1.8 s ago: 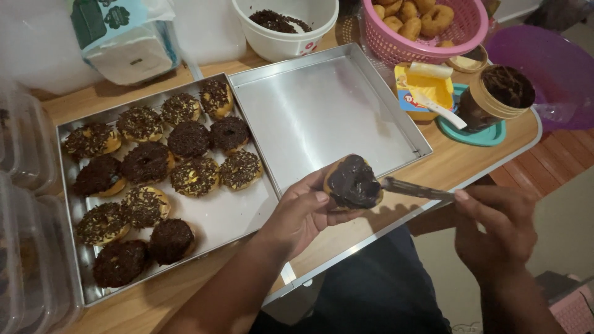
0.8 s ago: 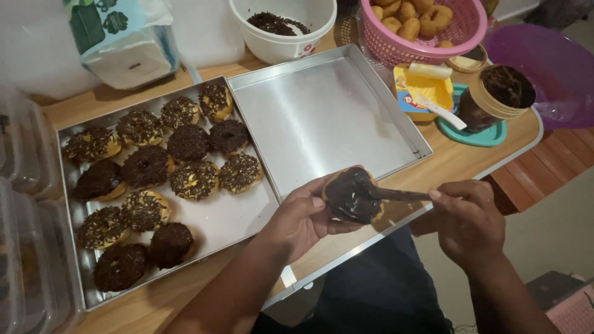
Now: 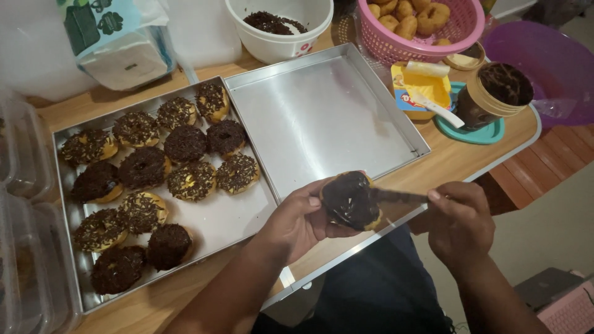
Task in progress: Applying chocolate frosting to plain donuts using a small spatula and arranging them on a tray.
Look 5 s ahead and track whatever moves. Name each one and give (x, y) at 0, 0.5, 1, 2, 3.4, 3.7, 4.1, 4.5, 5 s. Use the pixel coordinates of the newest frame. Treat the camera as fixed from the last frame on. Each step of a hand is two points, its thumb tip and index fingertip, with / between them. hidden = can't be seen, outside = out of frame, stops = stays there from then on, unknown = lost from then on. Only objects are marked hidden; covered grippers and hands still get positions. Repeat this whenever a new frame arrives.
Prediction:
chocolate-frosted donut: (351, 200) (349, 198) (353, 202) (362, 206) (354, 195) stops
small metal spatula: (407, 197) (405, 204) (404, 196) (417, 187) (397, 212) (401, 209) (412, 201) (410, 204) (407, 203)
left hand: (325, 202)/(357, 179) (322, 199)/(354, 176) (327, 204)/(359, 178) (349, 228)/(364, 182) (342, 206)/(350, 179) (342, 204)/(351, 179) (330, 203)/(350, 179) (330, 204)/(350, 183) (336, 203)/(352, 179)
right hand: (429, 199)/(434, 194) (419, 207)/(433, 200) (431, 197)/(431, 194) (438, 197)/(446, 192) (422, 202)/(427, 202) (425, 198)/(429, 201) (445, 196)/(447, 195) (439, 199)/(444, 200) (450, 197)/(438, 200)

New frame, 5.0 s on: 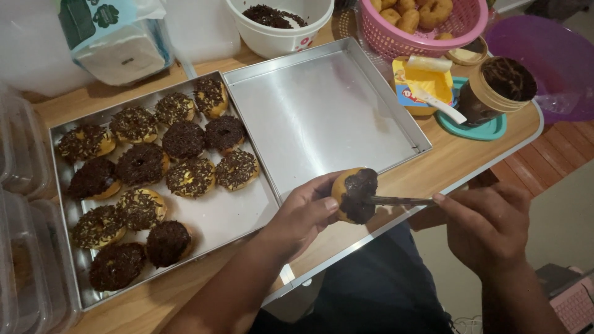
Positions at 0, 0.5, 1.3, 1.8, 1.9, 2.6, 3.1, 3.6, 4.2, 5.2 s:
chocolate-frosted donut: (355, 196) (355, 198) (366, 200) (366, 196) (369, 201) (367, 197) (360, 190) (351, 190) (351, 191) (347, 187)
small metal spatula: (408, 200) (409, 193) (410, 189) (405, 212) (404, 206) (420, 206) (406, 205) (433, 201) (409, 213) (539, 86)
left hand: (336, 200)/(353, 176) (332, 198)/(353, 183) (356, 211)/(362, 180) (361, 210)/(364, 176) (364, 216)/(366, 179) (360, 219)/(363, 175) (344, 197)/(358, 173) (327, 191)/(357, 168) (326, 185)/(359, 170) (322, 185)/(350, 165)
right hand: (453, 195)/(440, 198) (440, 193)/(437, 193) (442, 192)/(442, 192) (447, 202)/(439, 206) (445, 201)/(442, 201) (448, 214)/(441, 208) (440, 203)/(437, 198) (472, 196)/(465, 195) (442, 200)/(439, 200) (563, 109)/(563, 103)

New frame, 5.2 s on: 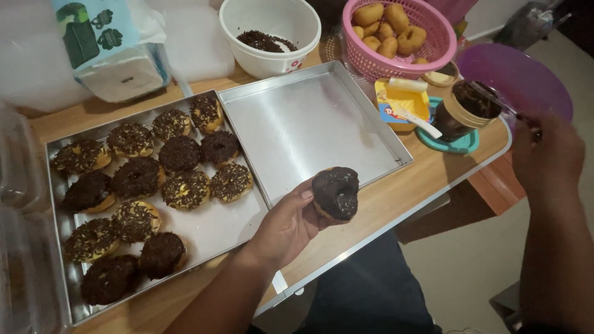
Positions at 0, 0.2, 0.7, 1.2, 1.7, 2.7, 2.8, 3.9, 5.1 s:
chocolate-frosted donut: (335, 194) (337, 195) (338, 193) (350, 213) (363, 134) (253, 38) (253, 37) (251, 39) (309, 38)
small metal spatula: (501, 104) (487, 100) (481, 99) (476, 99) stops
left hand: (312, 192)/(337, 174) (312, 193)/(338, 176) (312, 189)/(345, 184) (325, 198)/(359, 206) (317, 183)/(364, 205) (247, 176)/(304, 197) (247, 177)/(304, 196) (249, 172)/(308, 196) (261, 175)/(319, 210)
right hand: (523, 124)/(523, 119) (512, 118)/(516, 116) (510, 128)/(505, 118) (375, 218)/(356, 179) (389, 147)/(367, 108) (245, 35)/(253, 31) (244, 35)/(251, 28) (263, 49)/(260, 53) (334, 31)/(291, 24)

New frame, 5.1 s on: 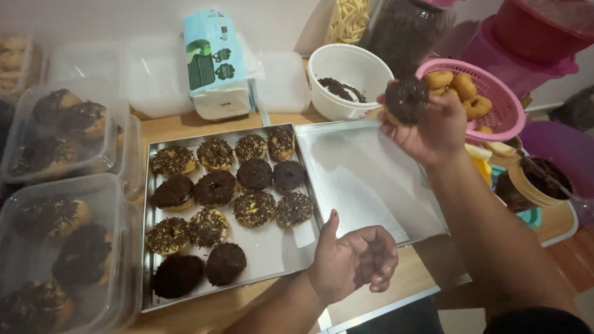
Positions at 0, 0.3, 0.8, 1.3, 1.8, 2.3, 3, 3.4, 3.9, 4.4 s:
chocolate-frosted donut: (406, 101) (420, 177) (456, 254) (446, 242) (393, 261) (364, 264) (277, 251) (255, 256) (268, 252) (257, 258)
left hand: (334, 210)/(386, 255) (361, 232)/(403, 289) (368, 253)/(408, 299) (375, 278)/(393, 329) outside outside outside outside outside outside
right hand: (430, 99)/(392, 87) (449, 182)/(402, 153) (484, 278)/(439, 219) (465, 275)/(455, 216) (409, 291)/(398, 231) (383, 293)/(375, 232) (286, 270)/(287, 226) (266, 277)/(265, 223) (291, 269)/(286, 212) (292, 268)/(291, 232)

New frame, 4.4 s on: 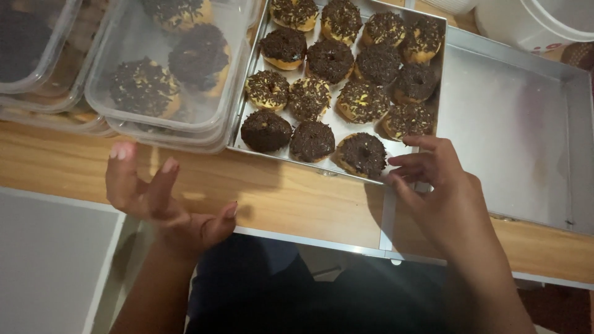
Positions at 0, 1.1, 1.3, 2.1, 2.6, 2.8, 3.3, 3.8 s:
right hand: (389, 181)/(407, 144) (388, 169)/(367, 141) (388, 167)/(371, 140) (388, 168)/(366, 142) (388, 166)/(364, 141) (390, 164)/(365, 142) (410, 164)/(387, 132) (448, 165)/(430, 138)

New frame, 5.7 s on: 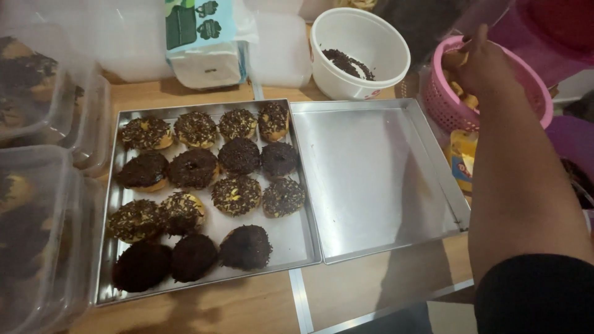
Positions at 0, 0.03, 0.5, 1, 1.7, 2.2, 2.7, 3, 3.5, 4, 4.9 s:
small metal spatula: hidden hidden hidden hidden hidden outside outside (590, 188) outside (589, 186) outside
plain golden donut: (454, 60) (454, 61) (477, 39) (360, 270) (351, 313) (420, 287) (410, 302) (401, 278) (399, 275) (398, 270) (398, 265)
right hand: (446, 63)/(467, 43) (444, 66)/(467, 42) (500, 44)/(524, 22) (378, 296)/(407, 321) (363, 330)/(374, 304) (465, 308)/(518, 303) outside (591, 225)/outside outside outside outside

